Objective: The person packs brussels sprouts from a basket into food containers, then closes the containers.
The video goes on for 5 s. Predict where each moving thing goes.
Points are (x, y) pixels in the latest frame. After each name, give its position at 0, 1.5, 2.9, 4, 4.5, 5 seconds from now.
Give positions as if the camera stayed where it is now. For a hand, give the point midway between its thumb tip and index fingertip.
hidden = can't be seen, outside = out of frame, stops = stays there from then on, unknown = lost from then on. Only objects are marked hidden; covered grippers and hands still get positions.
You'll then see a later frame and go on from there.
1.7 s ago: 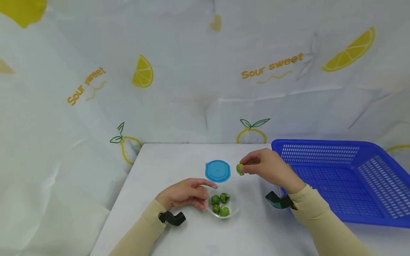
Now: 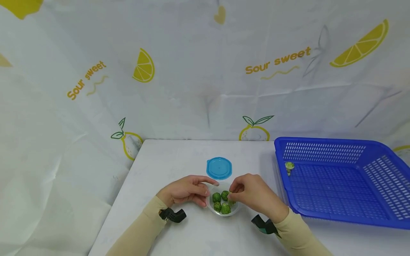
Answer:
pale green brussels sprout: (290, 166) (290, 166) (289, 166) (299, 155) (274, 151) (236, 167)
right hand: (234, 198) (299, 160) (296, 167) (306, 156) (281, 151) (241, 166)

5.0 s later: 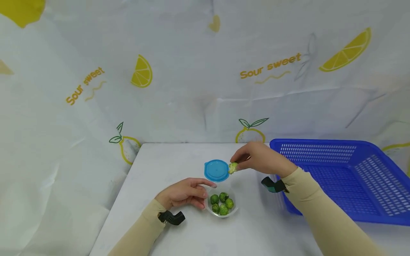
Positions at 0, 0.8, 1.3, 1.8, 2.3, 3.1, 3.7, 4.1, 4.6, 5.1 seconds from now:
pale green brussels sprout: (233, 168) (222, 193) stops
small pale brussels sprout: (284, 173) (284, 173) (284, 173) (284, 173) (284, 173) (284, 173) (286, 171) (287, 170) (289, 169) (296, 168)
right hand: (238, 167) (225, 193) (224, 192) (227, 188) (262, 173) (293, 171) (287, 174) (287, 175) (293, 172) (298, 169)

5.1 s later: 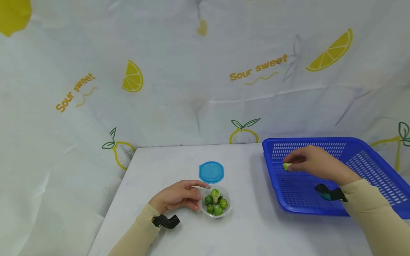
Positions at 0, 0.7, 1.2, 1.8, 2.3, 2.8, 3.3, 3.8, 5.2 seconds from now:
small pale brussels sprout: (287, 166) (239, 170) (215, 190) (208, 198) (207, 199) (210, 200) (209, 201) hidden (212, 202)
right hand: (290, 167) (244, 171) (219, 190) (212, 199) (211, 200) (216, 194) (213, 199) (214, 199) (214, 188)

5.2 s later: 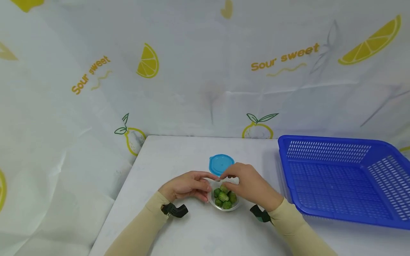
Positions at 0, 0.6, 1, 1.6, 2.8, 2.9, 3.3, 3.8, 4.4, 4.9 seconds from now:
blue plastic lid: (222, 164) (222, 164) (222, 164) (223, 165) (222, 166) (222, 170) (224, 184) (225, 189) (225, 193) (225, 194)
left hand: (219, 185) (218, 186) (212, 165) (217, 164) (211, 166) (211, 169) (213, 182) (215, 188) stops
right hand: (227, 183) (239, 162) (241, 162) (241, 164) (243, 164) (243, 169) (246, 183) stops

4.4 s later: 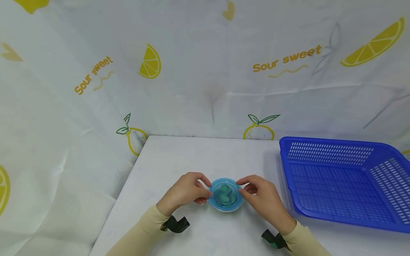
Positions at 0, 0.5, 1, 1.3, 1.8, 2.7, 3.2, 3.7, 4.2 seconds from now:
blue plastic lid: (226, 194) (226, 195) (224, 186) (223, 182) stops
clear plastic food container: (226, 198) (226, 198) (224, 190) (223, 186) stops
left hand: (216, 193) (216, 192) (216, 182) (215, 178) stops
right hand: (244, 188) (244, 186) (242, 181) (241, 177) stops

